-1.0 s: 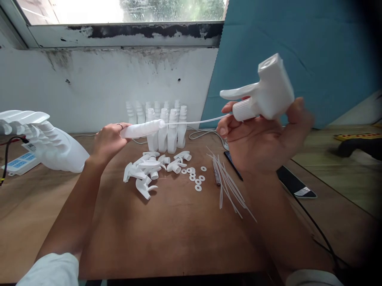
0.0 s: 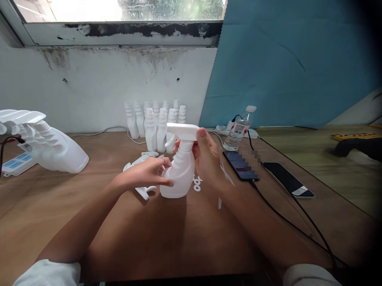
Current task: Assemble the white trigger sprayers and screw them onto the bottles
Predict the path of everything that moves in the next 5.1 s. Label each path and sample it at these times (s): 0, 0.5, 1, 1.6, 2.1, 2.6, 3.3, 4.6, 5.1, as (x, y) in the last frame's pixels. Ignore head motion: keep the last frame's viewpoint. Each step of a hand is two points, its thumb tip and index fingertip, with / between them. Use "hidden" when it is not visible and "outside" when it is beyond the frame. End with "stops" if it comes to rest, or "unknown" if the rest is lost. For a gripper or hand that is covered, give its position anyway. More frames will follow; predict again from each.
white trigger sprayer with dip tube: (184, 133) (174, 140) (174, 142) (174, 144) (175, 145) (197, 138) (100, 116) (37, 120) (33, 119)
white plastic bottle: (178, 175) (171, 178) (171, 179) (170, 182) (170, 184) (185, 177) (111, 149) (70, 153) (68, 152)
right hand: (210, 129)/(184, 133) (187, 144)/(174, 148) (173, 155)/(170, 147) (168, 154)/(168, 152) (166, 155)/(168, 157) (177, 147)/(185, 155) (201, 145)/(199, 137) (206, 164)/(206, 164) (206, 165)/(206, 165)

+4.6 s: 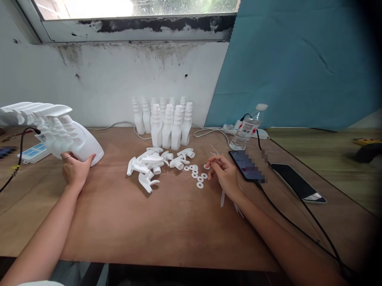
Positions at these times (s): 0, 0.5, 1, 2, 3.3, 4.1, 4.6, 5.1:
white trigger sprayer head: (140, 167) (140, 167) (140, 167) (172, 183) (176, 190) stops
left hand: (96, 155)/(72, 154) (95, 154)/(70, 153) (124, 159)/(117, 153) (171, 188)/(168, 188) (174, 195)/(185, 190) (175, 195)/(178, 188) (175, 197)/(179, 185) (177, 197)/(183, 182)
right hand: (210, 161)/(211, 162) (210, 162)/(211, 162) (201, 171)/(196, 167) (195, 173)/(194, 169) (184, 193)/(179, 192) (188, 189)/(181, 181) (230, 176)/(238, 183) (220, 153)/(221, 156)

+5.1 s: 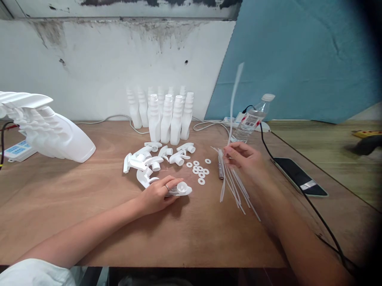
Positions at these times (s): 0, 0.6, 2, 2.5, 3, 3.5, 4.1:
white trigger sprayer head: (181, 189) (181, 189) (187, 190) (224, 184) outside (279, 112) (199, 118)
white plastic bottle: (155, 121) (155, 121) (155, 121) (154, 118) (143, 116) (168, 131) (182, 162)
thin white dip tube: (232, 107) (217, 153) (192, 150) (247, 119) (226, 120) (214, 126) hidden
left hand: (178, 195)/(185, 180) (176, 195)/(185, 182) (187, 200)/(180, 179) (157, 134)/(150, 129) (131, 125)/(132, 114) (154, 140)/(160, 128) unknown
right hand: (225, 149)/(226, 151) (187, 182)/(186, 184) (193, 190)/(181, 187) (218, 188)/(224, 179) (373, 145)/(328, 124) (264, 124)/(247, 114) (200, 121)/(189, 129)

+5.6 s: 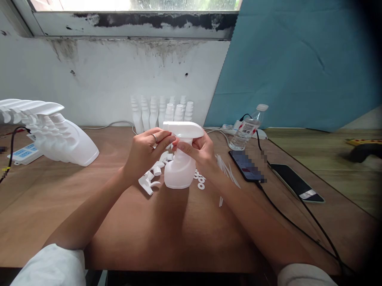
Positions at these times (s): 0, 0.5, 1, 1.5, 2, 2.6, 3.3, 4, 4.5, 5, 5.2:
white trigger sprayer head: (184, 131) (185, 132) (187, 135) (212, 129) (65, 111) (54, 111) stops
white plastic bottle: (179, 169) (180, 171) (184, 174) (184, 177) (90, 147) (88, 147) stops
white trigger sprayer head: hidden hidden hidden hidden (138, 167) (138, 167) (135, 168) (186, 198) stops
small white ring washer: hidden hidden hidden hidden hidden hidden (201, 174) (192, 180) (185, 189) (183, 194) hidden
left hand: (174, 138)/(173, 146) (173, 138)/(170, 148) (170, 150)/(168, 151) (173, 187)/(175, 166) (97, 155)/(86, 142) (93, 156)/(68, 149) (138, 174)/(144, 169) (184, 203)/(190, 198) (182, 203)/(182, 188) (182, 203)/(181, 192) (183, 203)/(185, 195)
right hand: (183, 143)/(182, 134) (179, 145)/(181, 138) (175, 151)/(173, 146) (195, 143)/(182, 133) (216, 151)/(212, 144) (208, 165)/(207, 164) (203, 176)/(197, 175) (196, 181)/(192, 178) (188, 193)/(184, 187) (186, 199)/(183, 191) (187, 200)/(182, 196)

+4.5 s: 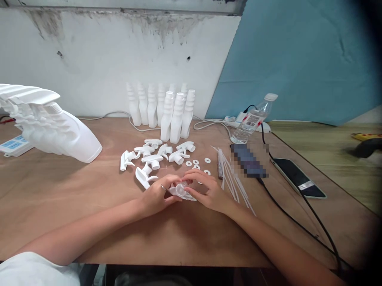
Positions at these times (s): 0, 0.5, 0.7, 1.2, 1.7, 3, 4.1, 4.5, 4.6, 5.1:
white trigger sprayer head: (182, 191) (182, 192) (183, 193) (183, 192) (184, 191) (181, 192) (179, 192) (176, 192) (176, 192) (175, 179)
thin white dip tube: hidden hidden hidden hidden hidden (234, 143) (226, 154) (217, 206) (216, 199) (216, 144)
left hand: (180, 199)/(181, 183) (180, 199)/(179, 187) (181, 199)/(183, 190) (181, 197)/(180, 188) (181, 197)/(180, 188) (181, 200)/(185, 187) (182, 200)/(185, 186) (182, 200)/(181, 193) (182, 200)/(181, 192) (176, 187)/(177, 168)
right hand: (186, 188)/(183, 183) (184, 195)/(181, 187) (185, 196)/(181, 192) (184, 195)/(178, 191) (196, 182)/(187, 175) (222, 153)/(222, 155) (185, 184)/(182, 188) (180, 188)/(181, 195) (180, 189)/(180, 195) (192, 200)/(182, 206)

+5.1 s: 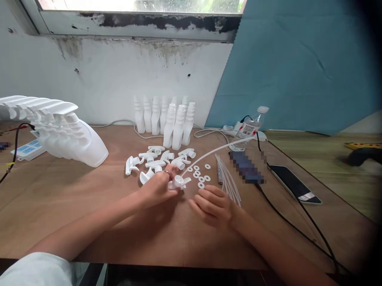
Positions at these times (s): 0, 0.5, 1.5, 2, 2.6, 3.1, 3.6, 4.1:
white trigger sprayer head: (178, 183) (228, 108) (366, 80) (304, 92) (198, 130) (185, 132) (185, 135) (185, 136)
white plastic bottle: (169, 128) (169, 128) (168, 124) (182, 135) (184, 169) (180, 170) stops
thin white dip tube: (215, 150) (220, 139) (242, 86) (235, 104) hidden hidden hidden hidden
left hand: (179, 190)/(180, 172) (170, 137)/(165, 126) (152, 132)/(154, 122) (164, 144)/(168, 138) (183, 155)/(185, 136) (179, 130)/(183, 125) (177, 131)/(181, 127) (178, 132)/(181, 129)
right hand: (194, 201)/(185, 206) (228, 122)/(232, 106) (320, 93)/(313, 80) (266, 107)/(269, 95) (194, 134)/(201, 133) (190, 143)/(183, 141) (182, 149)/(183, 137) (181, 149)/(183, 140)

